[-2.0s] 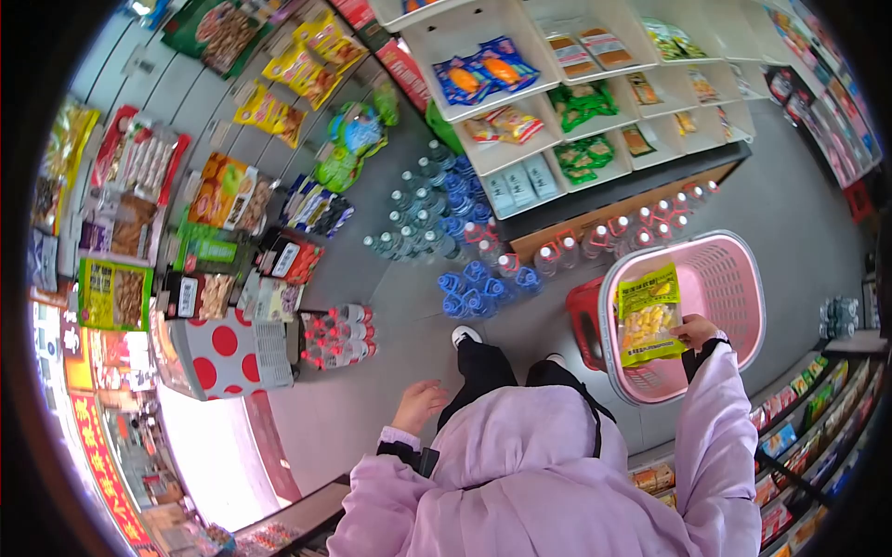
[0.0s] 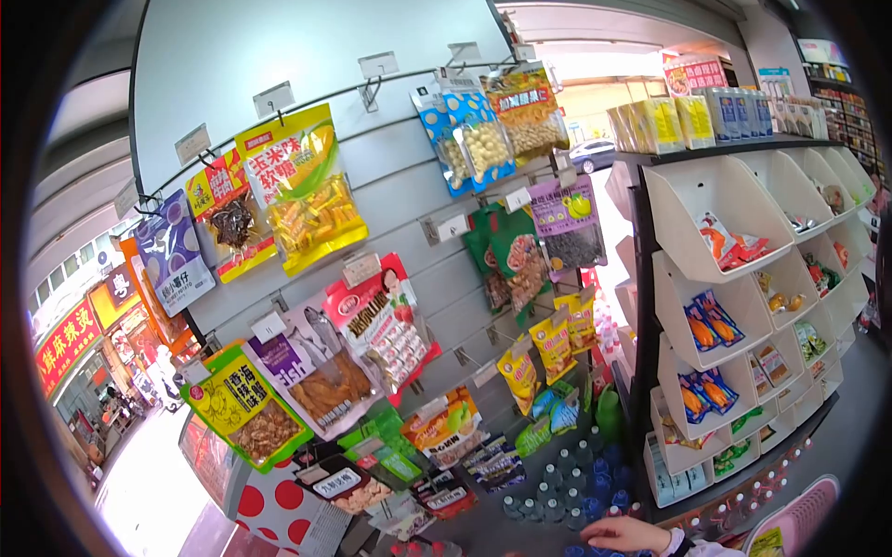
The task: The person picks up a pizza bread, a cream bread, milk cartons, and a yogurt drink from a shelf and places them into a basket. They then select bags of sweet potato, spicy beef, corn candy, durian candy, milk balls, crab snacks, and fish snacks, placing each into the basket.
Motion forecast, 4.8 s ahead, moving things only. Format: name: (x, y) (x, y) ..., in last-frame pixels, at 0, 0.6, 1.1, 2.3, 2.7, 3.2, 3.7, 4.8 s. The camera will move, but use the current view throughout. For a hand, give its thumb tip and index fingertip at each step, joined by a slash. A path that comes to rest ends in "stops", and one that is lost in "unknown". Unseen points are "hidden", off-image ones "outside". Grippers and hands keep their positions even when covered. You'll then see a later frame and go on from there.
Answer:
blue polka-dot milk ball bag: (478, 135) (478, 135) (481, 135) (491, 121) (507, 141) (590, 348) (712, 500) outside
left hand: outside/(529, 552) (575, 473)/(574, 450) (486, 194)/(475, 184) (479, 137)/(473, 134) (498, 154)/(500, 147) (561, 387)/(568, 377) (671, 529)/(677, 525) outside
right hand: (598, 543)/(589, 535) (678, 473)/(668, 461) (644, 356)/(633, 333) (564, 315)/(560, 288) (578, 315)/(578, 286) (653, 399)/(652, 378) (714, 539)/(716, 523) unknown

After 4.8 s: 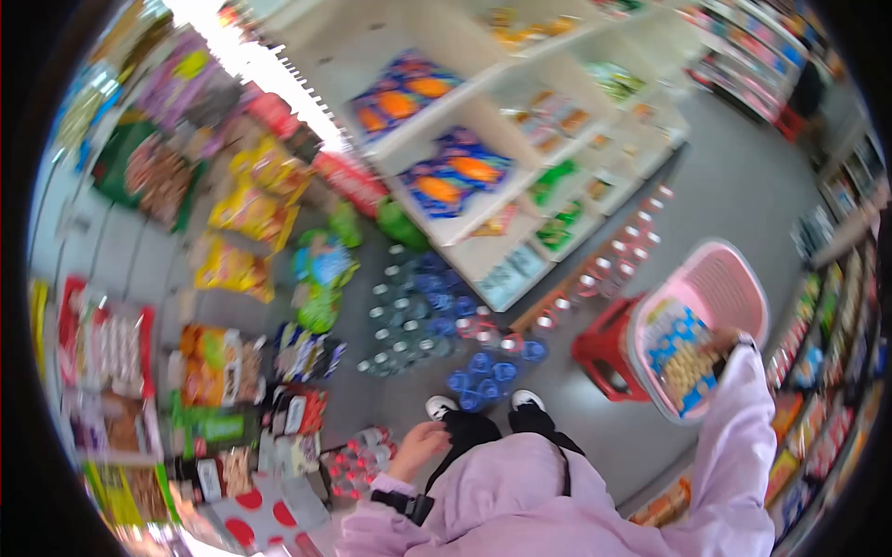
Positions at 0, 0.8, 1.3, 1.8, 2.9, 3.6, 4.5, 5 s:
blue polka-dot milk ball bag: (679, 358) hidden hidden hidden (677, 339) (677, 339) hidden hidden
green and yellow crab snack bag: (128, 494) (128, 494) (128, 494) (125, 492) (251, 497) (611, 385) (671, 337) hidden
left hand: (442, 433)/(444, 424) (305, 471)/(305, 458) (168, 535)/(161, 535) (151, 523)/(148, 514) (282, 528)/(268, 514) (565, 444)/(572, 421) (574, 404)/(576, 392) unknown
right hand: (706, 350)/(709, 335) (490, 395)/(481, 373) (174, 514)/(151, 493) (151, 483)/(137, 454) (287, 500)/(288, 492) (655, 432)/(653, 408) (710, 336)/(715, 334) unknown

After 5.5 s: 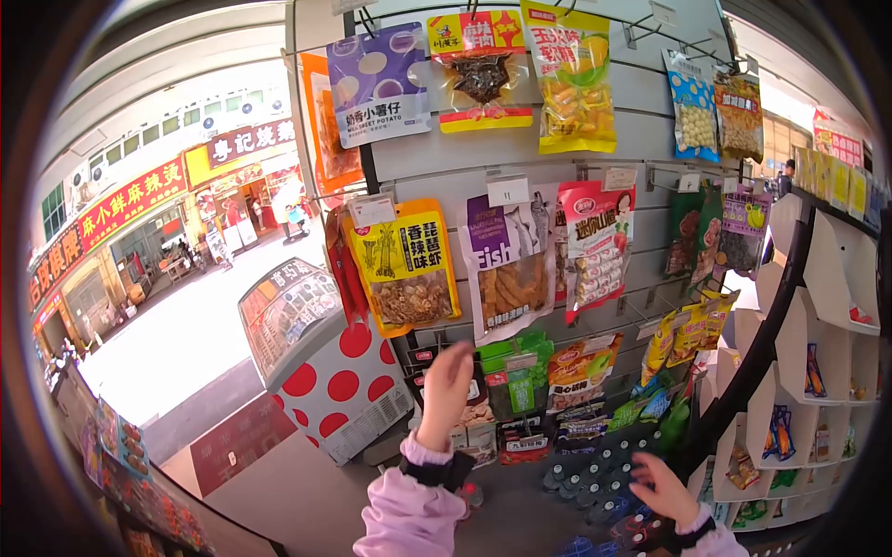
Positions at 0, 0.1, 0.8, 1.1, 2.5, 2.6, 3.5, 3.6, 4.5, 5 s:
white and purple fish snack bag: (509, 262) (509, 262) (507, 273) (508, 275) (514, 286) (517, 286) (528, 291) (522, 294) (509, 289) (505, 285)
left hand: (474, 361)/(471, 347) (467, 323)/(457, 306) (454, 268)/(468, 273) (455, 273)/(469, 271) (456, 279)/(470, 279) (458, 281)/(472, 281) (465, 286)/(480, 279) (458, 283)/(475, 277) (462, 256)/(482, 259) (455, 264)/(470, 262)
right hand: (635, 488)/(638, 464) (606, 461)/(610, 430) (551, 352)/(561, 331) (552, 348)/(551, 336) (579, 341)/(571, 335) (584, 340)/(576, 334) (603, 338)/(591, 330) (602, 338)/(589, 329) (601, 336)/(586, 327) (588, 325)/(572, 310)

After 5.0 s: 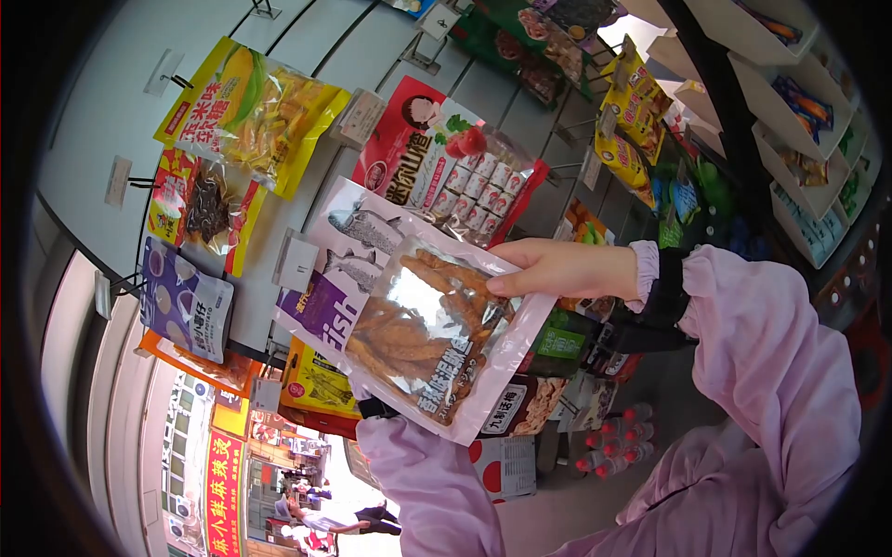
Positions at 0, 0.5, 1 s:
white and purple fish snack bag: (415, 311) (454, 332) (611, 327)
left hand: (367, 341)/(380, 320) (380, 363)/(381, 344) (590, 432)/(573, 394)
right hand: (488, 287)/(466, 284) (548, 312)/(524, 306) (688, 343)/(669, 334)

